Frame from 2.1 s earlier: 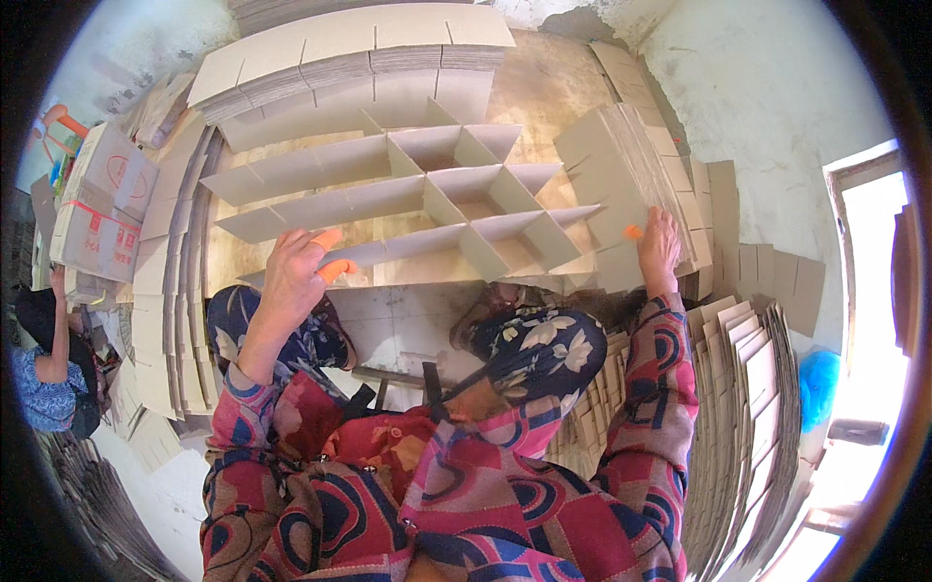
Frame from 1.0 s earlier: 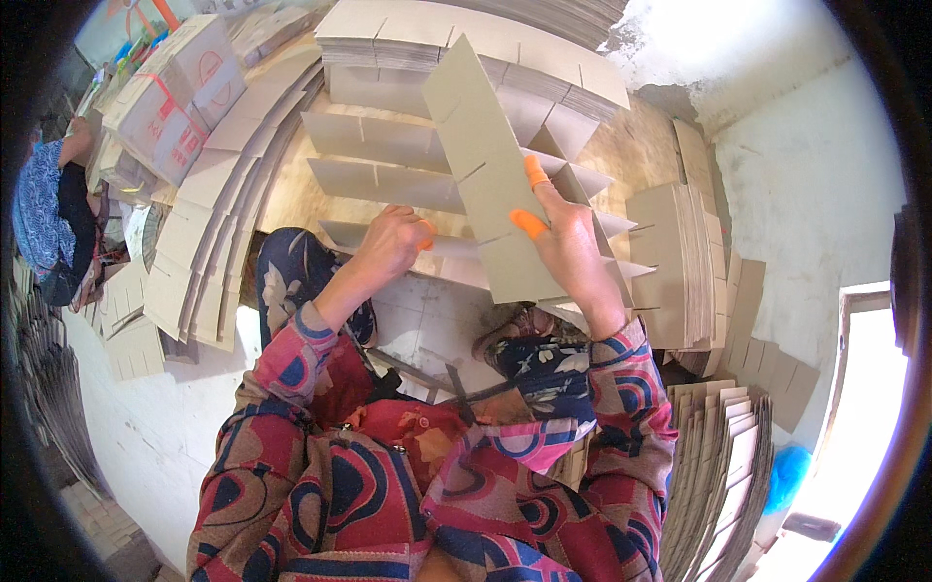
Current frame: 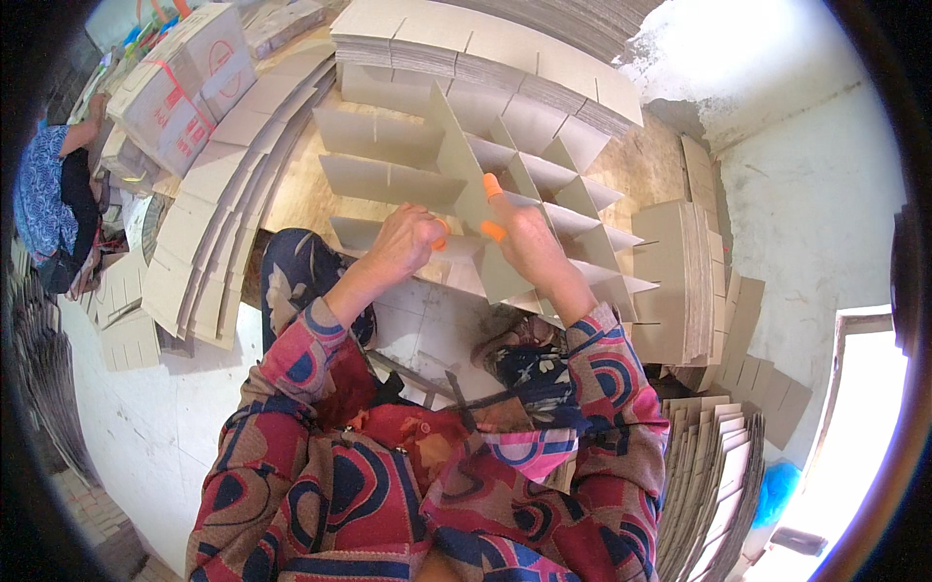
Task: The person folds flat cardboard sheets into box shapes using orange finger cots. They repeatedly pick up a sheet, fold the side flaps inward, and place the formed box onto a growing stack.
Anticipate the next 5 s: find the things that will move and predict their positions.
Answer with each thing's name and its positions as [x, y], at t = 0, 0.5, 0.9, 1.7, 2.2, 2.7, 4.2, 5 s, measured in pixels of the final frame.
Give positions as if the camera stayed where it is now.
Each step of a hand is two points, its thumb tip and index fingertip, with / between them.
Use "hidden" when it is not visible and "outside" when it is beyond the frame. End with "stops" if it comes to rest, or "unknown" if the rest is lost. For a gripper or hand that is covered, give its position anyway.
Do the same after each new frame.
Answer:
cardboard divider grid: [473, 201] [483, 208] [512, 218] [498, 213] [421, 193] [494, 192] [466, 189] [450, 195]
short slotted cardboard strip: [469, 189] [461, 210] [466, 204] [466, 204] hidden hidden hidden hidden
short slotted cardboard strip: [663, 284] [663, 284] [663, 284] [727, 238] [459, 147] [407, 156] [401, 192] hidden
left hand: [437, 239]/[442, 235] [432, 241]/[434, 228] [431, 253]/[441, 219] [385, 238]/[386, 201] [378, 230]/[378, 221] [382, 228]/[383, 220] [390, 221]/[391, 214] [412, 186]/[439, 132]
right hand: [491, 225]/[489, 176] [477, 220]/[478, 210] [670, 289]/[693, 283] [716, 289]/[726, 277] [510, 205]/[532, 155] [445, 202]/[452, 152] [423, 204]/[422, 183] [515, 226]/[537, 189]

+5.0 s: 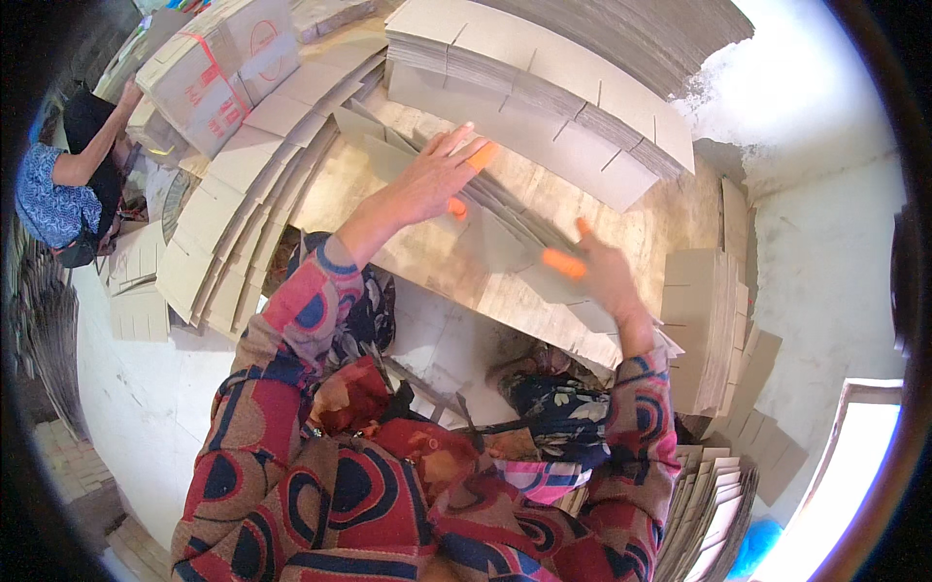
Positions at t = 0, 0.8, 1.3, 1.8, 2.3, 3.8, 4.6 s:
cardboard divider grid: [495, 218] [355, 113] [264, 141] stops
short slotted cardboard strip: [687, 327] [687, 327] [687, 327] [690, 324] [786, 289] [730, 222] [721, 204]
long slotted cardboard strip: hidden hidden hidden [596, 80] [596, 80] [577, 111] [591, 228]
left hand: [457, 202]/[494, 151] [279, 202]/[281, 157] [302, 206]/[281, 174] [373, 267]/[368, 238] [404, 235]/[398, 204] [599, 153]/[628, 143] [620, 259]/[643, 205]
right hand: [557, 260]/[583, 224] [664, 309]/[683, 289] [693, 369]/[703, 361] [692, 368]/[703, 367] [747, 345]/[753, 352] [690, 267]/[688, 267] [659, 252]/[659, 255]

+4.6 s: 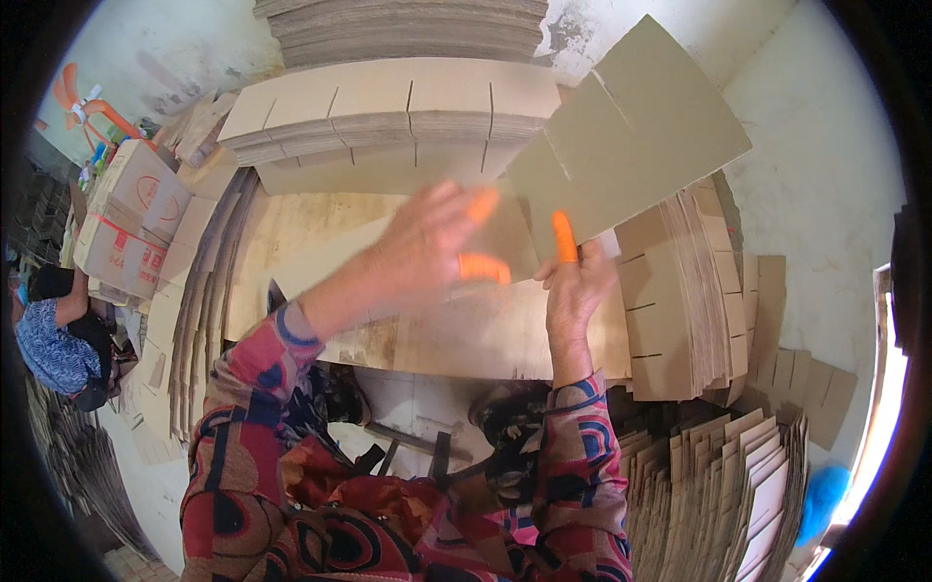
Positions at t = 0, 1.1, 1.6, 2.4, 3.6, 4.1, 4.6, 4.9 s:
short slotted cardboard strip: [619, 143] [596, 137] [608, 134] [600, 162] [567, 160] [566, 171] [513, 287] [523, 330]
long slotted cardboard strip: [408, 269] [431, 256] [432, 264] hidden hidden hidden hidden hidden
long slotted cardboard strip: [390, 87] [383, 94] [385, 142] [447, 251] [439, 255] [420, 318] hidden hidden
long slotted cardboard strip: hidden hidden hidden [391, 93] [391, 104] [417, 203] hidden hidden
cardboard divider grid: hidden hidden hidden hidden hidden hidden [439, 290] [409, 300]
left hand: [497, 273]/[496, 200] [447, 116]/[472, 87] [464, 167]/[492, 132] [509, 221]/[499, 159] [456, 128]/[481, 98] [486, 234]/[515, 196] [443, 245]/[433, 201] [410, 308]/[388, 236]
right hand: [559, 238]/[557, 243] [550, 250]/[550, 257] [552, 249]/[551, 255] [576, 239]/[583, 253] [559, 235]/[552, 238] [558, 253]/[567, 246] [505, 233]/[503, 230] [586, 248]/[584, 231]

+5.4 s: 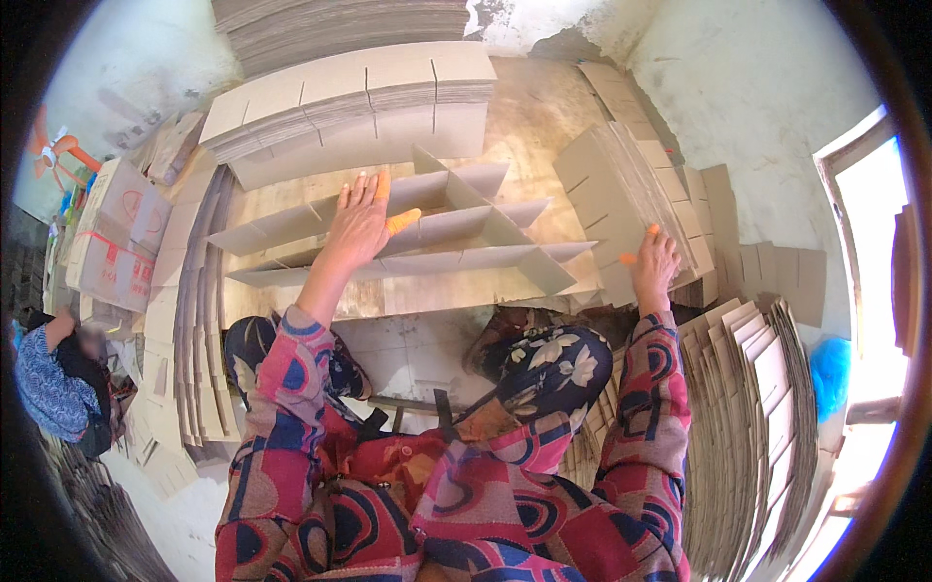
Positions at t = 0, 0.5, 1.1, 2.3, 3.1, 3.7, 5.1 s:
cardboard divider grid: [408, 230] [408, 233] [404, 232] [379, 237] [380, 239] [383, 235] [392, 235]
short slotted cardboard strip: [604, 204] [636, 172] [642, 173] [425, 207] [422, 212] [420, 223] [432, 226]
short slotted cardboard strip: hidden hidden hidden hidden [583, 221] [583, 221] [617, 110]
left hand: [411, 217]/[381, 169] [391, 273]/[377, 239] [383, 285]/[379, 268] [406, 282]/[404, 269] [405, 279]/[408, 271] [393, 277]/[400, 268] [367, 293]/[356, 267]
right hand: [636, 255]/[656, 228] [665, 224]/[675, 219] [665, 207]/[672, 199] [474, 235]/[472, 194] [484, 234]/[466, 208] [469, 253]/[443, 211] [636, 208]/[657, 183]

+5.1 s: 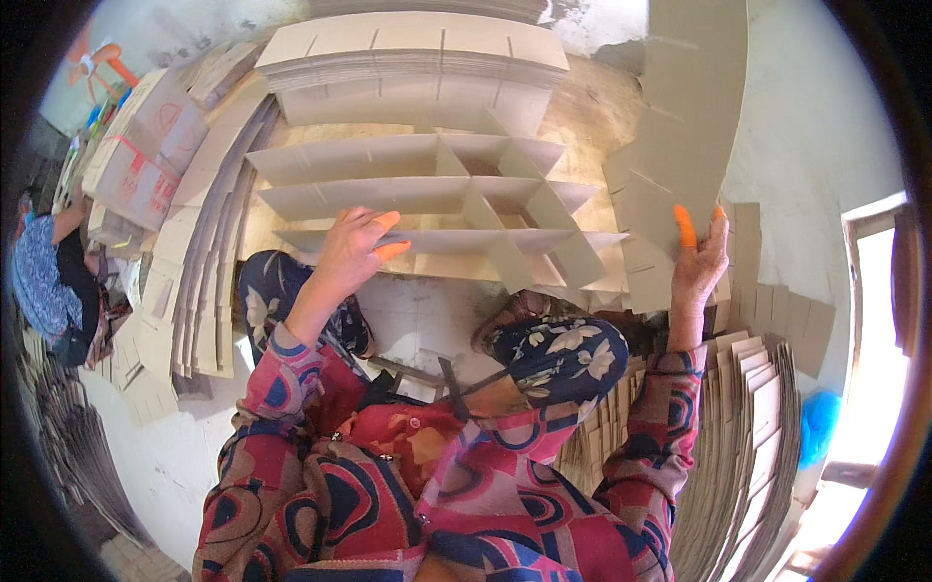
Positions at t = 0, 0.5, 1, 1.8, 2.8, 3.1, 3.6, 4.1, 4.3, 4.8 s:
cardboard divider grid: [434, 196] [398, 192] [393, 192] [428, 191] [442, 195] [442, 195] [379, 186] [447, 176] [445, 170] [439, 167]
short slotted cardboard strip: [684, 124] [434, 153] [405, 161] [401, 182] [413, 199] [413, 199] hidden hidden hidden hidden
short slotted cardboard strip: hidden hidden [633, 225] [633, 225] [654, 220] [673, 192] [340, 153] [267, 179] [260, 187] [267, 195]
left hand: [403, 247]/[397, 217] [394, 243]/[392, 235] [394, 239]/[397, 233] [395, 236]/[397, 230] [367, 245]/[363, 212] [346, 243]/[340, 210] [338, 236]/[329, 219] [343, 232]/[338, 227] [341, 231]/[339, 229] [349, 231]/[344, 223]
right hand: [680, 219]/[704, 201] [504, 221]/[506, 158] [464, 219]/[462, 161] [439, 225]/[425, 178] [670, 260]/[681, 249] [687, 245]/[696, 239] [446, 197]/[462, 127] [371, 192]/[369, 135] [363, 191]/[358, 136] [364, 197]/[350, 157]

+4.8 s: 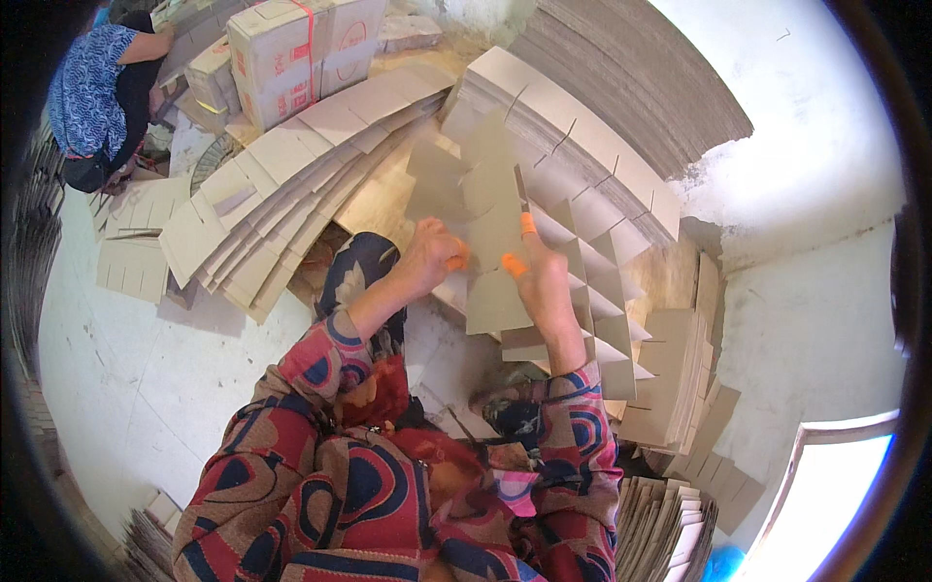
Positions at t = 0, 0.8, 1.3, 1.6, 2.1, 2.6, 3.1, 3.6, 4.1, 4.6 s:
cardboard divider grid: [546, 255] [527, 244] [500, 245] [518, 257] [337, 105] [327, 127] stops
short slotted cardboard strip: hidden hidden hidden hidden hidden [659, 369] [651, 369] [735, 337] [691, 290] [703, 289]
long slotted cardboard strip: hidden hidden hidden hidden [576, 132] [576, 132] [576, 132] [576, 132] [571, 137] [579, 157]
left hand: [463, 267]/[465, 259] [462, 264]/[474, 240] [493, 236]/[523, 199] [490, 230]/[514, 220] [309, 177]/[319, 143] [429, 213]/[431, 191] [514, 249]/[524, 235] [604, 199]/[618, 170] [601, 184]/[605, 178] [621, 204]/[646, 201]
right hand: [514, 258]/[524, 221] [507, 246]/[511, 233] [547, 295]/[564, 283] [553, 301]/[568, 290] [642, 310]/[655, 295] [668, 384]/[683, 385] [655, 393]/[671, 393] [698, 373]/[700, 378] [677, 320]/[671, 313] [668, 321]/[663, 307]

